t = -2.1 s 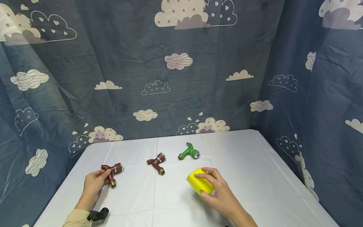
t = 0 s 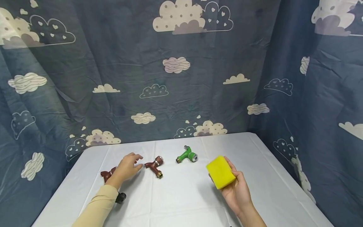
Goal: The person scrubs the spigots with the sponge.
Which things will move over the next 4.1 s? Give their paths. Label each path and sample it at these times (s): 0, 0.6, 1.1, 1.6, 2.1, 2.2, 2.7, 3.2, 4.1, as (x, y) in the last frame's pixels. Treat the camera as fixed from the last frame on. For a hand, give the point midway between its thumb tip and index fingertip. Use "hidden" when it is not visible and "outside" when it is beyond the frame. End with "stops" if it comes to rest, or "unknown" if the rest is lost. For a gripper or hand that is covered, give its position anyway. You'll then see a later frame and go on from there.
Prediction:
brown spigot: (154, 166) (154, 166) (154, 166) (155, 168) (155, 170) (155, 170) (155, 169) (159, 169) (177, 183)
yellow sponge: (221, 172) (224, 171) (224, 171) (219, 172) (212, 175) (211, 176) (209, 177) (208, 177) (192, 175)
left hand: (149, 161) (156, 164) (156, 165) (156, 166) (157, 168) (157, 167) (157, 166) (160, 167) (178, 175)
right hand: (233, 162) (236, 162) (237, 160) (225, 161) (215, 165) (214, 166) (212, 167) (211, 168) (190, 174)

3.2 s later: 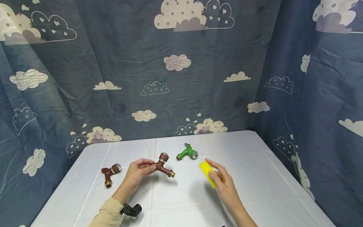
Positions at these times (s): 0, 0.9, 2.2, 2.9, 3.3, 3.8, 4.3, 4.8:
brown spigot: (161, 166) (179, 178) (170, 165) (175, 165) (168, 171) (166, 171) (170, 165) (165, 163)
yellow sponge: (209, 174) (193, 171) (187, 179) (184, 177) (183, 173) (180, 174) (181, 177) (186, 178)
left hand: (160, 164) (179, 172) (170, 162) (176, 165) (177, 165) (175, 164) (168, 162) (164, 160)
right hand: (211, 165) (191, 170) (186, 183) (183, 179) (181, 176) (179, 177) (180, 182) (186, 182)

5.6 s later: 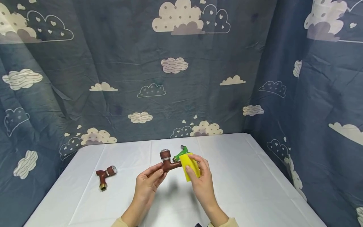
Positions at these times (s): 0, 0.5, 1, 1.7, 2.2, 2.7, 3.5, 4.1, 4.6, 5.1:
brown spigot: (167, 165) (170, 171) (170, 171) (169, 173) (165, 167) (165, 167) (171, 177) (171, 177) (165, 167) (170, 177)
yellow sponge: (190, 166) (189, 162) (185, 166) (184, 168) (178, 175) (177, 176) (182, 172) (181, 171) (178, 178) (184, 174)
left hand: (168, 166) (175, 172) (174, 167) (169, 163) (169, 162) (171, 165) (170, 168) (170, 167) (166, 162) (174, 165)
right hand: (192, 159) (188, 160) (184, 167) (182, 171) (177, 179) (175, 179) (181, 167) (178, 168) (176, 180) (183, 176)

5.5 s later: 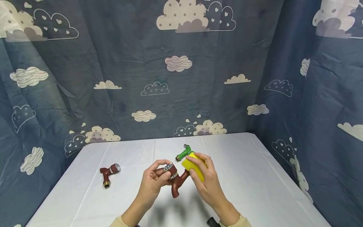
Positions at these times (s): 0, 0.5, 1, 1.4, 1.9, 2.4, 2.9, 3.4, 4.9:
brown spigot: (176, 179) (182, 172) (190, 169) (183, 160) (179, 156) (172, 162) (173, 172) (174, 171) (176, 175)
yellow sponge: (195, 166) (194, 161) (197, 162) (194, 166) (197, 163) (184, 170) (182, 170) (185, 168) (190, 171)
left hand: (178, 167) (178, 165) (185, 169) (180, 163) (177, 160) (175, 160) (175, 164) (179, 163) (176, 171)
right hand: (194, 163) (204, 151) (205, 152) (203, 154) (199, 155) (183, 168) (182, 169) (185, 164) (194, 158)

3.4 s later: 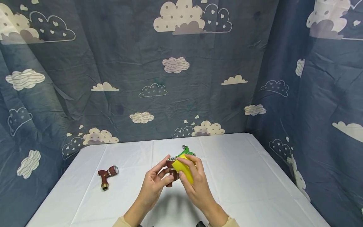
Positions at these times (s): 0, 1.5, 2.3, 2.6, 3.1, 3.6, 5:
brown spigot: (172, 172) (174, 176) (168, 177) (168, 177) (170, 170) (170, 169) (169, 179)
left hand: (177, 164) (175, 172) (176, 174) (174, 169) (170, 165) (170, 165) (174, 171)
right hand: (184, 165) (192, 159) (181, 173) (182, 175) (183, 177) (191, 167) (184, 173)

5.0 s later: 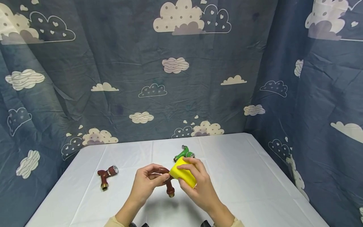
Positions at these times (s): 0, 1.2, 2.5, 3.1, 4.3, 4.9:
brown spigot: (168, 178) (155, 163) (145, 162) stops
yellow sponge: (183, 172) (183, 186) (204, 182) (207, 182) (213, 177) (218, 174)
left hand: (174, 171) (157, 159) (146, 158) (146, 159) (153, 152) (174, 150)
right hand: (184, 173) (183, 190) (204, 184) (207, 183) (212, 178) (219, 175)

